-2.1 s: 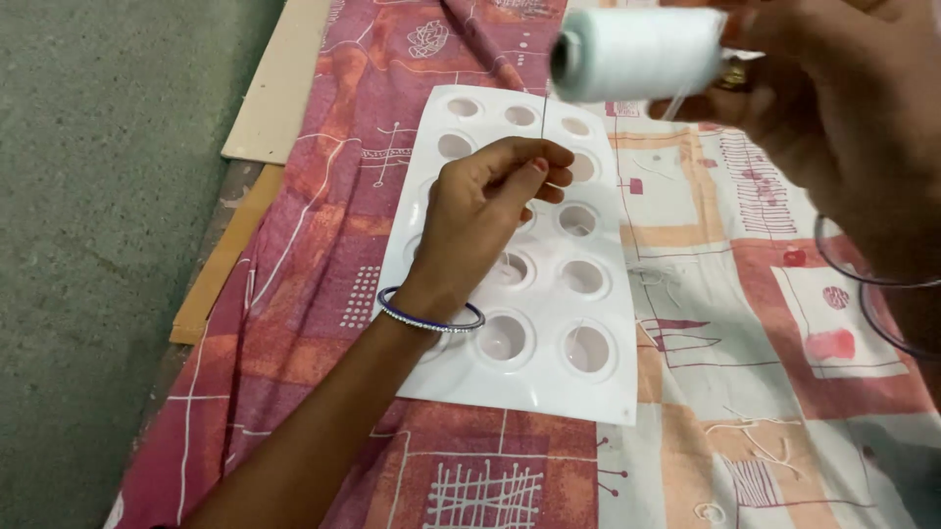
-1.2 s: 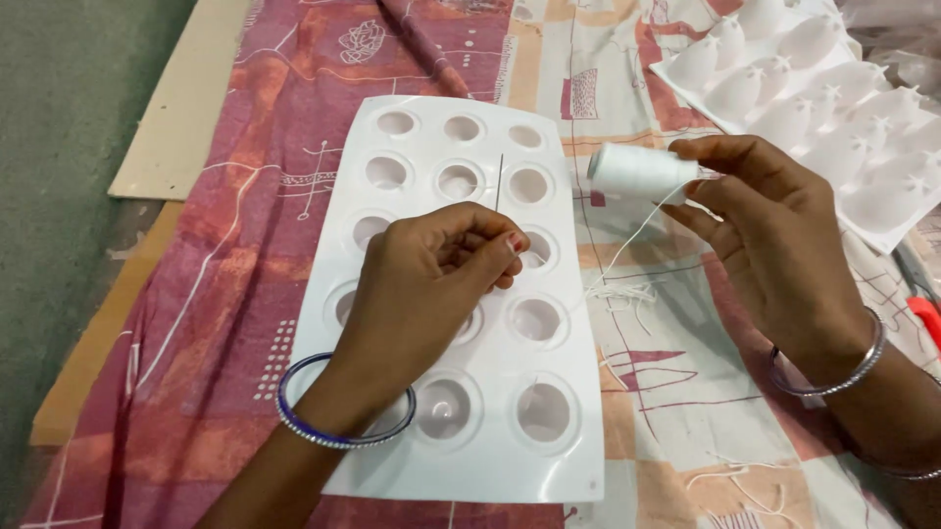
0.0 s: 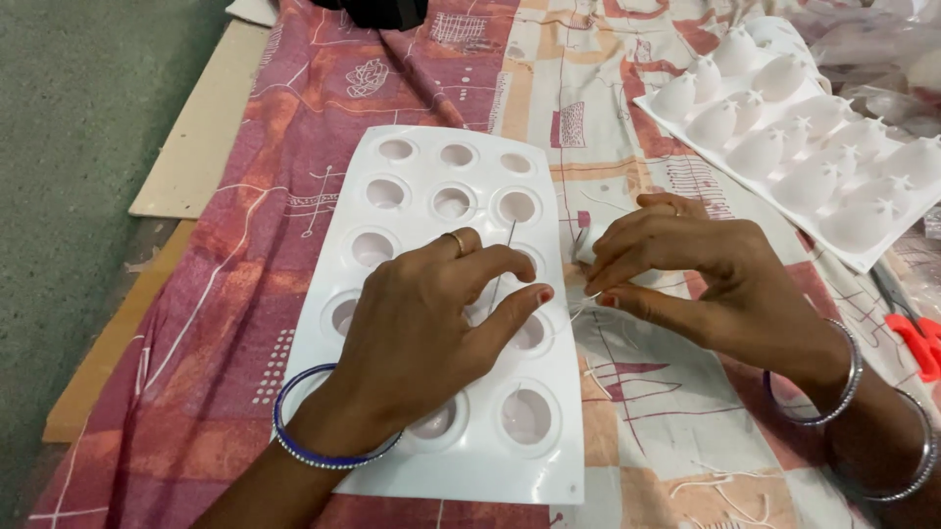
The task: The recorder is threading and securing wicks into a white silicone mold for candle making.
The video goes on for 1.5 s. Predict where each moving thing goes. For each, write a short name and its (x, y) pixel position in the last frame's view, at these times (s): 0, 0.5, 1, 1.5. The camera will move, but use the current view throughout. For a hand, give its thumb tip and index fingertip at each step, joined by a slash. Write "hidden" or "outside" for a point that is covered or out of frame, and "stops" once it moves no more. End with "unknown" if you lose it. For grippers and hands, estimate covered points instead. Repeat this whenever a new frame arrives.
left hand: (542, 298)/(524, 281) (542, 317)/(534, 309) (544, 301)/(534, 292) (549, 330)/(548, 319)
right hand: (607, 314)/(599, 297) (579, 312)/(574, 292) (589, 300)/(584, 283) (566, 312)/(567, 297)

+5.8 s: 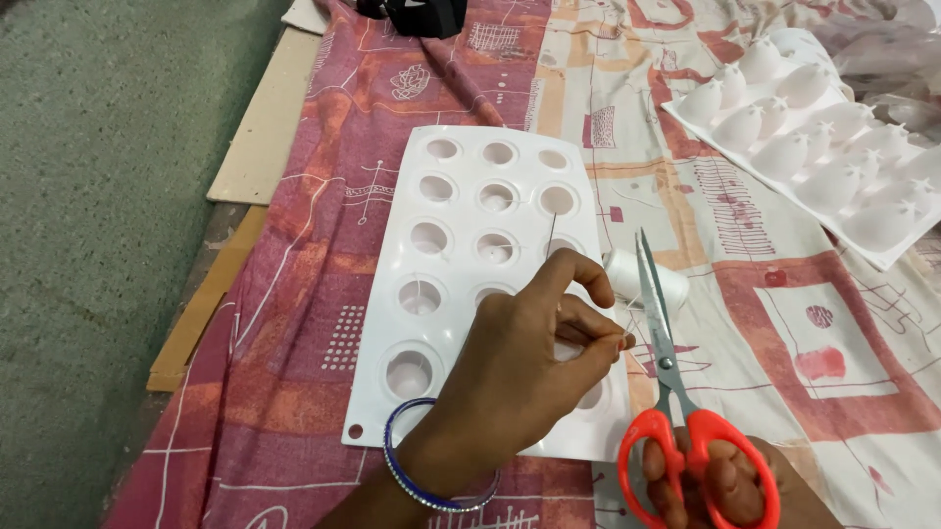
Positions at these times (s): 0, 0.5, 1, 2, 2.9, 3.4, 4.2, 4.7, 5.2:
long metal needle: (551, 237) (550, 232) (553, 222) (546, 238) (549, 246) hidden hidden (608, 299) (603, 303)
red-handled scissors: (673, 389) (685, 397) (715, 416) stops
short white thread wick: (625, 335) (593, 316) (584, 297) (563, 308) (706, 260) (639, 302) (607, 290) (619, 322) (622, 331)
left hand: (620, 342)/(599, 301) (598, 299)/(608, 279) (586, 273)/(597, 262) (566, 291)/(564, 263) (500, 288)/(535, 281) (529, 272)/(535, 270) (588, 299)/(589, 281) (594, 309)/(584, 289) (591, 313)/(584, 293)

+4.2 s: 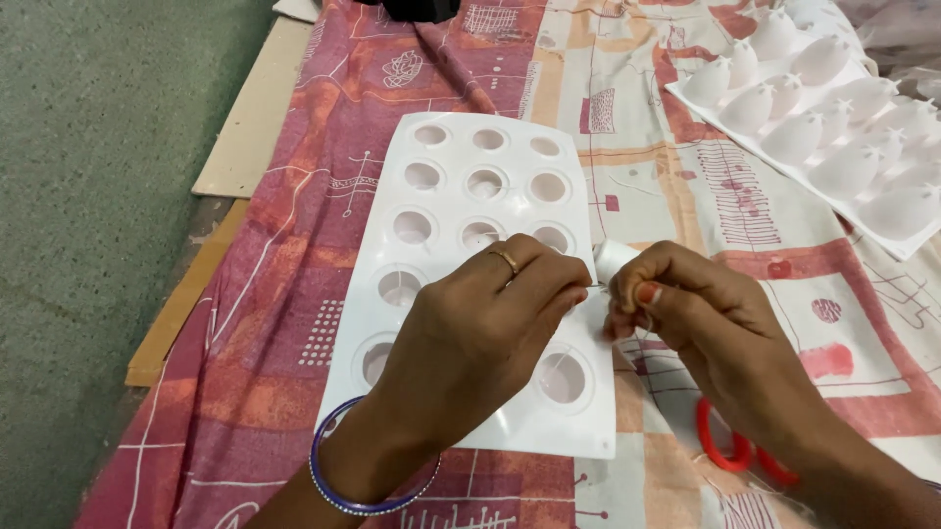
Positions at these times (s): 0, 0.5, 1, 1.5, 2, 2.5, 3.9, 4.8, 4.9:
long metal needle: hidden (598, 299) (593, 303) (593, 305) (591, 308) (590, 310) (593, 315) (679, 238) (722, 247)
short white thread wick: (603, 288) (617, 322) (620, 332) (616, 329) (608, 310) (615, 319) (594, 325) (757, 272) (789, 285)
left hand: (577, 298)/(577, 280) (583, 310)/(573, 288) (580, 313)/(573, 292) (579, 316)/(567, 297) (578, 314)/(566, 302) (577, 319)/(567, 310) (581, 325)/(570, 315) (460, 431)/(463, 373) (475, 376)/(475, 341)
right hand: (654, 298)/(631, 307) (625, 302)/(597, 298) (622, 314)/(599, 307) (622, 314)/(603, 306) (620, 317)/(604, 301) (627, 305)/(610, 298) (625, 319)/(610, 302) (783, 250)/(777, 245) (841, 284)/(806, 288)

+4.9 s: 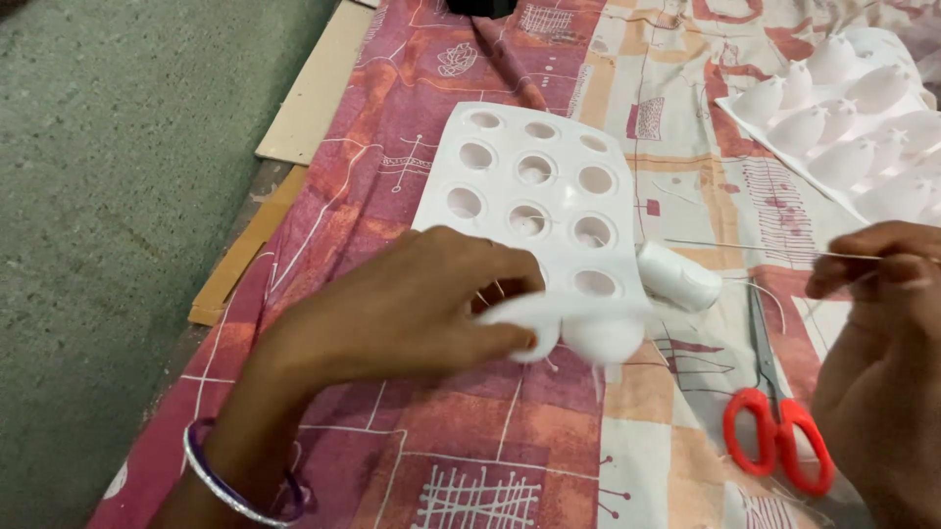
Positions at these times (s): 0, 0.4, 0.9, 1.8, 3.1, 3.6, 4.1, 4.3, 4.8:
long metal needle: (772, 250) (649, 369) (609, 355) (549, 354) hidden (609, 311) (648, 303) (651, 303) (673, 301)
white silicone mold with round cavities: (528, 240) (537, 226) (537, 222) (537, 230) (504, 251) (536, 258) stops
short white thread wick: (838, 291) (775, 459) (693, 447) (552, 406) hidden hidden hidden hidden hidden
left hand: (522, 346)/(521, 316) (521, 265)/(514, 279) (509, 235)/(508, 257) (522, 221)/(531, 237) (606, 358)/(658, 261) (548, 417)/(590, 296) (541, 356)/(533, 360) (532, 348)/(512, 359) (540, 329)/(531, 351)
right hand: (893, 292)/(855, 296) (801, 419)/(778, 389) (692, 420)/(706, 394) (595, 431)/(590, 399) (581, 347)/(572, 326) (629, 322)/(617, 298) (650, 323)/(638, 305) (661, 318)/(649, 299) (674, 316)/(663, 295)

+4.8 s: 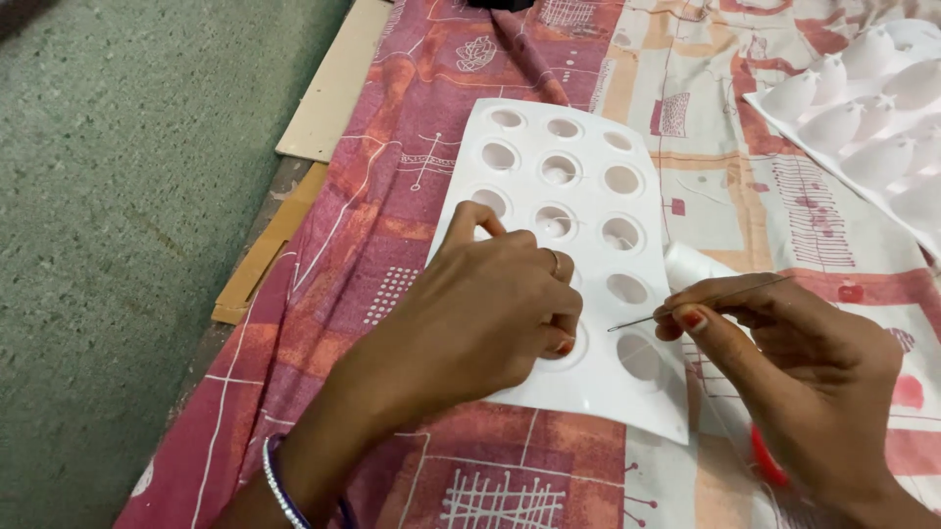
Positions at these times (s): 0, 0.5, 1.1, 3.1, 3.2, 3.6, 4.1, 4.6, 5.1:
white thread spool: (700, 270) (700, 270) hidden (750, 281) (923, 298) outside stops
long metal needle: (694, 304) (711, 299) (720, 249) hidden hidden hidden hidden hidden hidden
white silicone mold with round cavities: (554, 257) (554, 257) (556, 252) outside stops
white silicone mold with strawberry-shaped cavities: (863, 132) (863, 132) (863, 132) hidden hidden hidden (917, 48) (721, 132) (489, 275)
left hand: (556, 332)/(547, 355) (584, 319)/(562, 303) (485, 225)/(472, 149) (709, 308)/(729, 269) (835, 338)/(848, 279) (805, 338)/(805, 256) (703, 263)/(659, 90) (475, 190)/(499, 208) (293, 311)/(216, 253)
right hand: (696, 320)/(684, 299) (703, 313)/(692, 293) (738, 238)/(722, 254) unknown

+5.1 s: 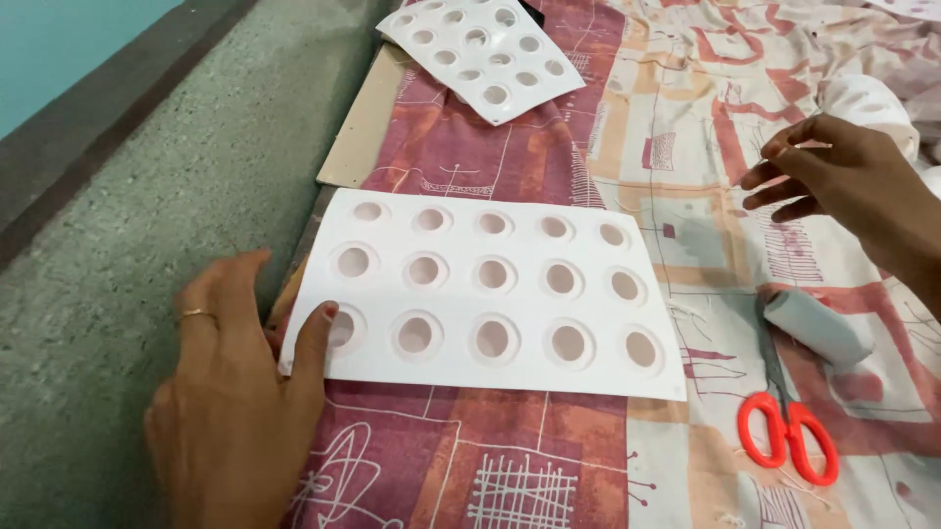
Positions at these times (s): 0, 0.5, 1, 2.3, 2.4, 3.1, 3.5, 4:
white thread spool: (816, 326) (816, 326) (816, 326) (750, 347) (760, 342) (757, 327) stops
long metal needle: hidden (753, 222) (706, 239) stops
white silicone mold with strawberry-shaped cavities: (493, 287) (529, 303) (507, 288) (496, 276) stops
left hand: (331, 314)/(272, 267) (533, 353)/(515, 289) (571, 356)/(621, 312) (682, 347)/(682, 337) (661, 327)/(661, 325) (543, 290)/(548, 290) (522, 312)/(529, 305) (666, 331)/(651, 319)
right hand: (783, 149)/(770, 162) (755, 223)/(740, 230) (786, 295)/(780, 274) (763, 306)/(704, 278) (776, 297)/(709, 276) (732, 325)/(718, 274) (679, 334)/(658, 310) (681, 320)/(672, 296)

